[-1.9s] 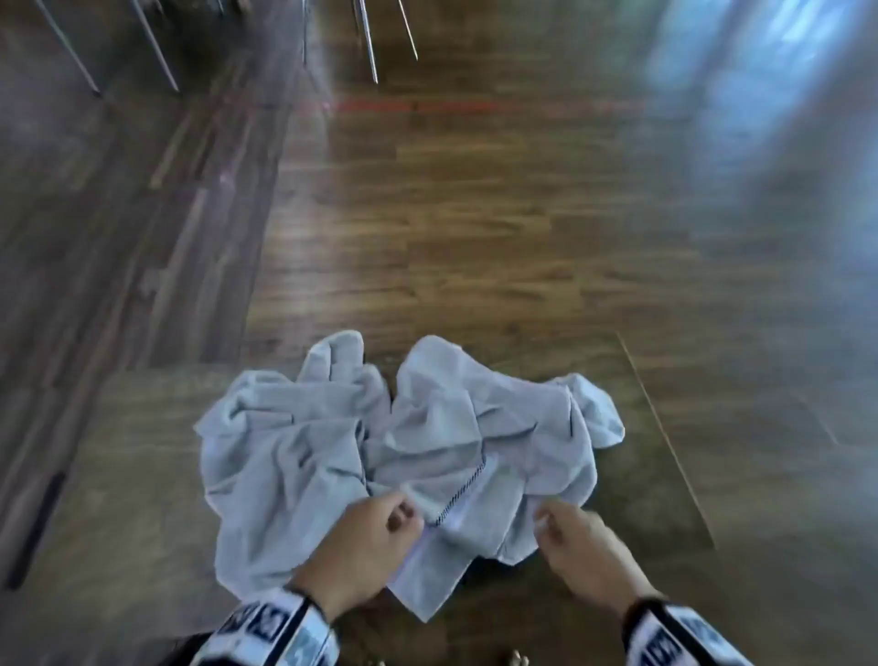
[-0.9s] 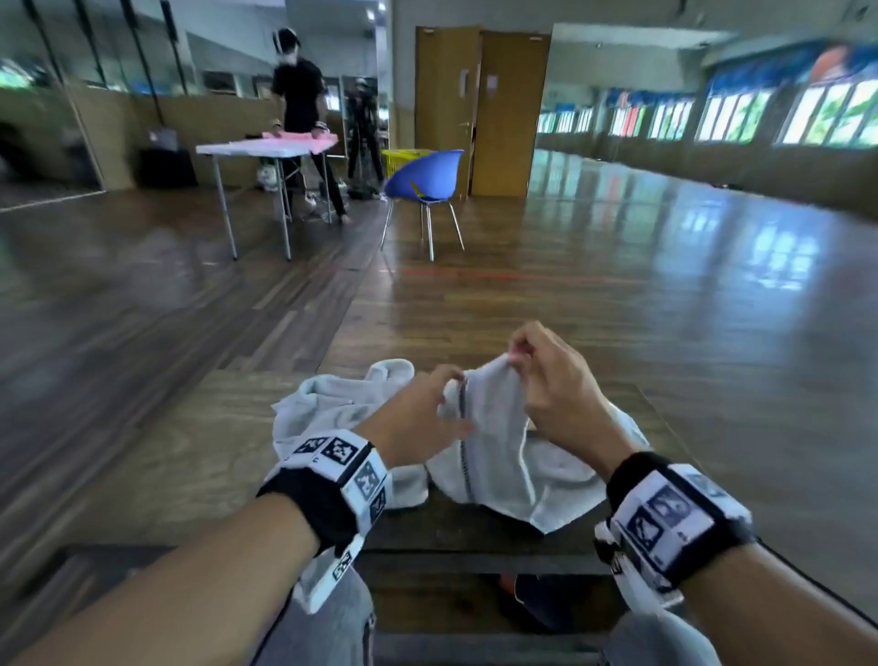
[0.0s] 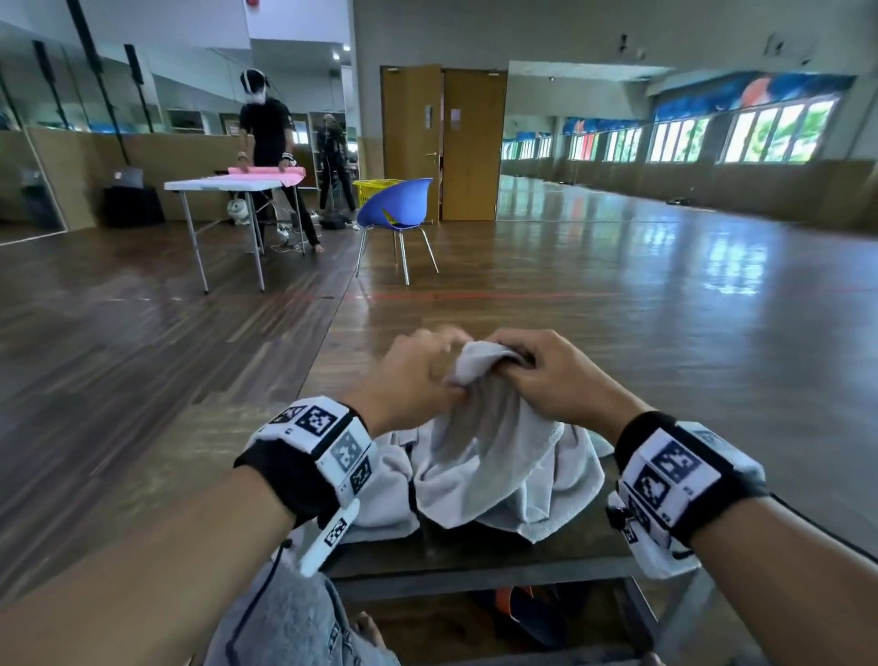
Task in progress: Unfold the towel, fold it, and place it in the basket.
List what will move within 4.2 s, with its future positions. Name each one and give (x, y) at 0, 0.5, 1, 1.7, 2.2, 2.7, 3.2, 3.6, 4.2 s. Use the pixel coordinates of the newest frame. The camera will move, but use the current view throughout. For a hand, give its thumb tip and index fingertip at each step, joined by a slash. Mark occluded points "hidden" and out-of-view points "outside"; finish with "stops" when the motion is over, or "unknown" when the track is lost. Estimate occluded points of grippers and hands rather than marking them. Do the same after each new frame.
light grey towel with checkered stripe: (487, 426) (485, 429) (487, 514) (493, 533) (516, 463) (502, 414) (469, 331) (464, 346) (461, 357)
left hand: (460, 392)/(471, 355) (440, 355)/(410, 368) (429, 517)/(410, 504) (477, 507)/(477, 515) (514, 436)/(520, 437) (485, 381)/(494, 374) (409, 308)/(420, 301) (413, 316)/(427, 308) (422, 318)/(425, 314)
right hand: (500, 367)/(478, 365) (549, 378)/(548, 391) (562, 496)/(572, 498) (507, 518)/(523, 529) (537, 405)/(528, 402) (513, 360)/(500, 357) (542, 310)/(514, 305) (541, 326)/(521, 313) (519, 328)/(511, 325)

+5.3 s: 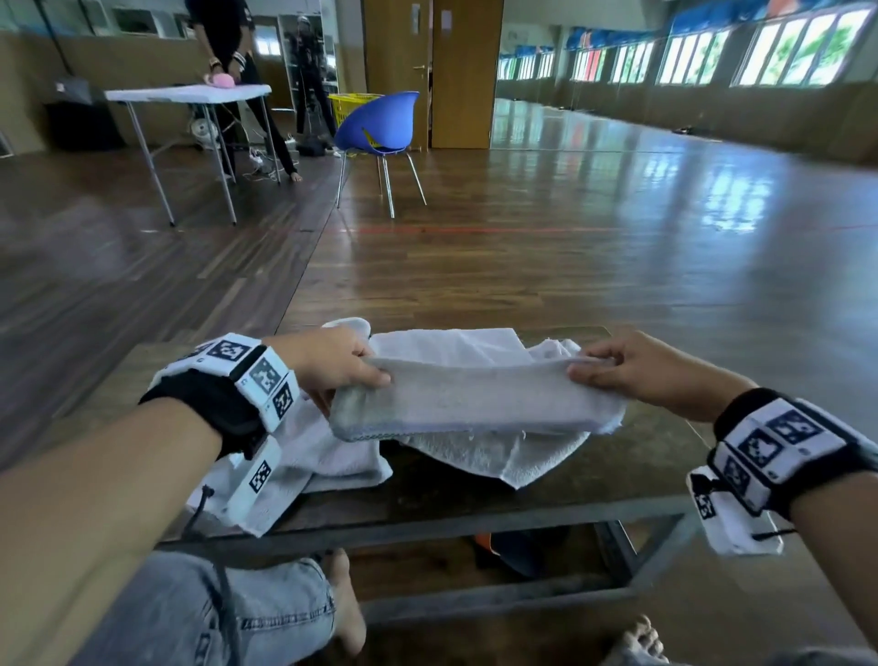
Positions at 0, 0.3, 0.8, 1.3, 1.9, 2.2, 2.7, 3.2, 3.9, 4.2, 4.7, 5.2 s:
light grey towel with checkered stripe: (466, 387) (483, 417) (460, 390) (462, 417) (467, 400) (483, 402) (491, 399) stops
left hand: (392, 385)/(370, 390) (396, 415)/(391, 426) (389, 310)/(383, 323) (386, 344)/(378, 353) (481, 357)/(488, 328) (504, 365)/(506, 366) (487, 330)/(489, 332) (515, 349)/(517, 350) (512, 357)/(507, 360) (514, 354)/(511, 357) (519, 357)/(518, 354) (519, 364)/(505, 355)
right hand: (564, 369)/(566, 384) (589, 398)/(589, 421) (520, 315)/(533, 325) (501, 348)/(500, 352) (506, 365)/(503, 365) (512, 372)/(509, 367) (525, 387)/(529, 361) (526, 368)/(535, 358) (519, 360)/(521, 357) (518, 358)/(523, 355) (520, 360)/(516, 351) (516, 353)/(517, 349)

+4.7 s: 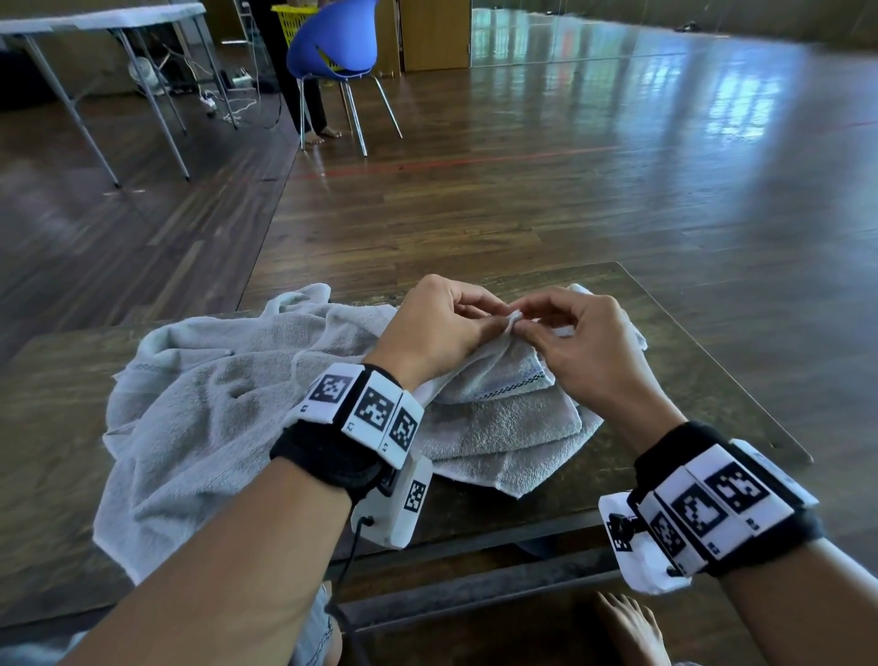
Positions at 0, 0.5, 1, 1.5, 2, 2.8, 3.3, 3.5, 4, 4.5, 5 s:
light grey towel with checkered stripe: (483, 389) (481, 388) (486, 391) (483, 393) (460, 386) (451, 387) (444, 383) (441, 382) (435, 374) (443, 409) (439, 396)
left hand: (512, 321)/(512, 317) (513, 332)/(492, 320) (513, 312)/(494, 309) (502, 331)/(491, 330) (409, 343)/(399, 346) (362, 356)/(352, 378) (303, 346)/(326, 340) (296, 341)/(305, 326) (288, 299)/(282, 301) (338, 404)/(319, 399) (337, 361)/(319, 376)
right hand: (515, 324)/(508, 312) (509, 316)/(510, 309) (502, 322)/(507, 309) (506, 319)/(507, 311) (544, 297)/(545, 290) (559, 305)/(561, 301) (566, 304)/(569, 301) (570, 308)/(571, 302) (573, 287)/(575, 285) (554, 374)/(564, 384) (540, 333)/(539, 338)

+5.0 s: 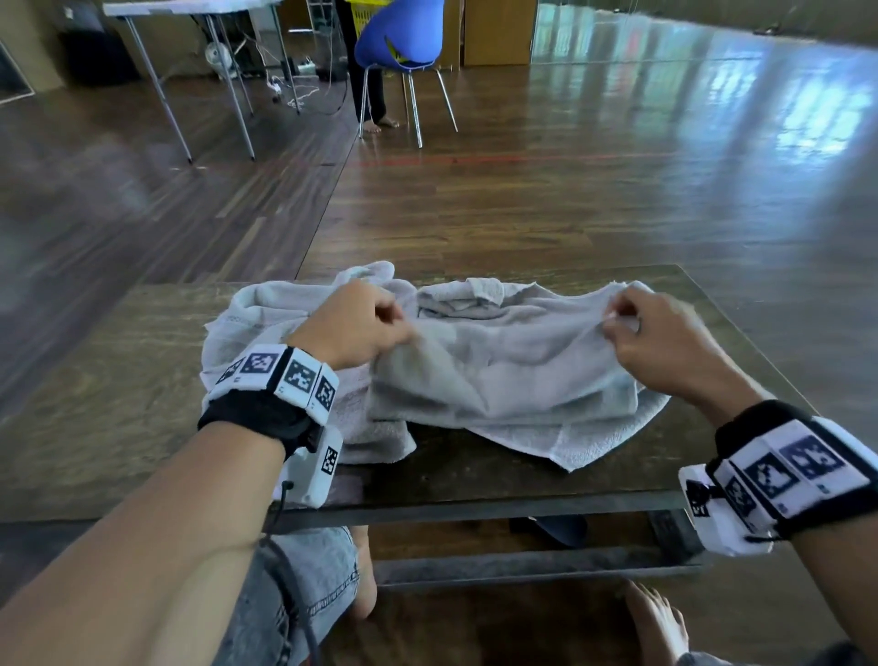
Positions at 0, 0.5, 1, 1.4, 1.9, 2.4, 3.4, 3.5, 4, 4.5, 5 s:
light grey towel with checkered stripe: (505, 368) (522, 311) (525, 404) (532, 391) (527, 397) (528, 394) (585, 350) (572, 394) stops
left hand: (415, 326)/(398, 338) (392, 281)/(388, 285) (406, 382)/(399, 389) (434, 320)/(417, 323) (438, 350)/(426, 348) (432, 352)/(423, 349) (455, 373)/(449, 357) (454, 434)/(444, 410) (453, 402)/(418, 407) (456, 400)/(425, 396) (481, 378)/(465, 363)
right hand: (607, 320)/(605, 324) (654, 297)/(649, 292) (649, 367)/(655, 374) (649, 335)/(645, 345) (622, 374)/(623, 369) (637, 352)/(637, 355) (745, 385)/(736, 376) (726, 465)/(711, 449) (708, 436)/(715, 428) (702, 441)/(718, 462) (686, 415)/(689, 397)

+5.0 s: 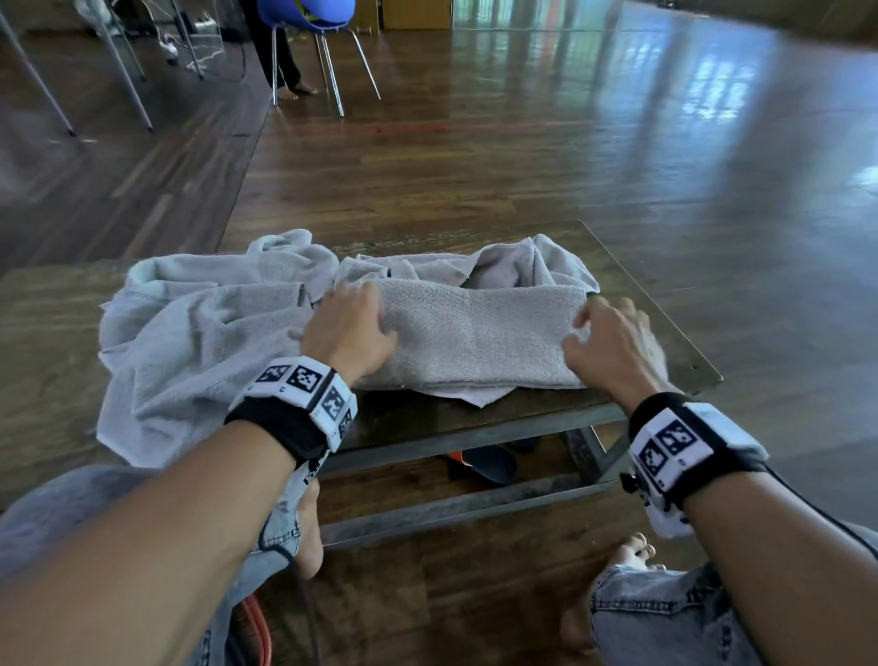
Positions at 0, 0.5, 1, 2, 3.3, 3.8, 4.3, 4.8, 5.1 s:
light grey towel with checkered stripe: (475, 336) (480, 335) (478, 338) (468, 336) (501, 318) (540, 331) stops
left hand: (394, 330)/(378, 317) (459, 338)/(443, 299) (465, 350)/(442, 301) (447, 375)/(403, 293) (495, 279)/(474, 306) (542, 350)/(543, 355) (559, 374)/(552, 361) (579, 356)/(567, 351) (563, 325)/(564, 301)
right hand: (573, 344)/(576, 329) (462, 336)/(450, 304) (467, 335)/(462, 302) (495, 329)/(553, 293) (522, 255)/(492, 309) (576, 341)/(593, 314) (597, 335)/(599, 337) (596, 346)/(605, 359) (609, 353)/(610, 349)

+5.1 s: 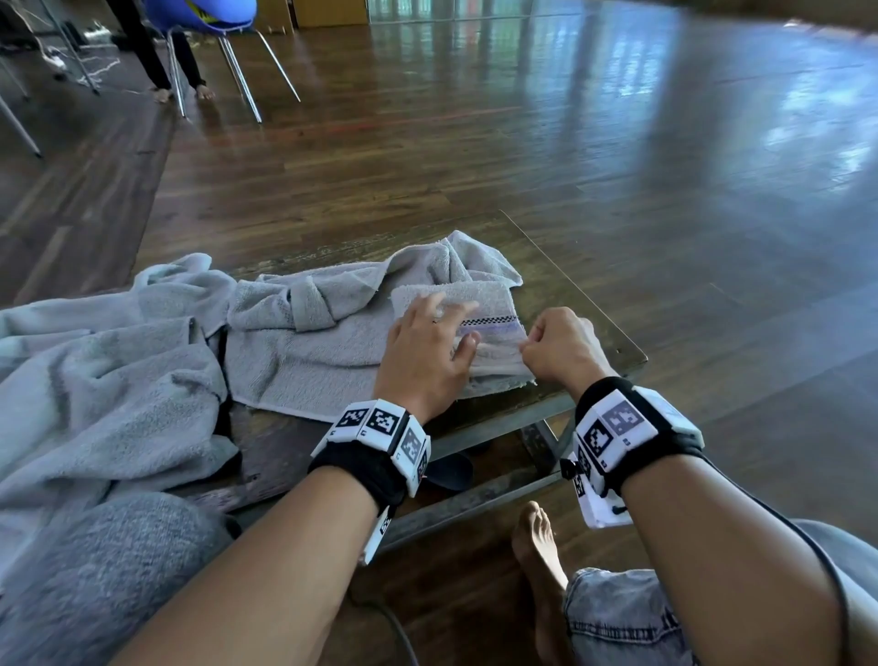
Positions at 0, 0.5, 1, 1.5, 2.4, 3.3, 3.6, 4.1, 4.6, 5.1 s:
light grey towel with checkered stripe: (464, 336) (455, 339) (450, 342) (447, 339) (175, 197) outside outside outside outside outside
left hand: (477, 328)/(477, 302) (483, 364)/(465, 307) (458, 349)/(448, 309) (427, 332)/(396, 315) (73, 119)/(75, 142) outside outside outside outside outside
right hand: (532, 348)/(532, 345) (468, 336)/(463, 298) (468, 331)/(485, 294) (469, 330)/(494, 294) (277, 147)/(353, 138) outside outside outside outside outside

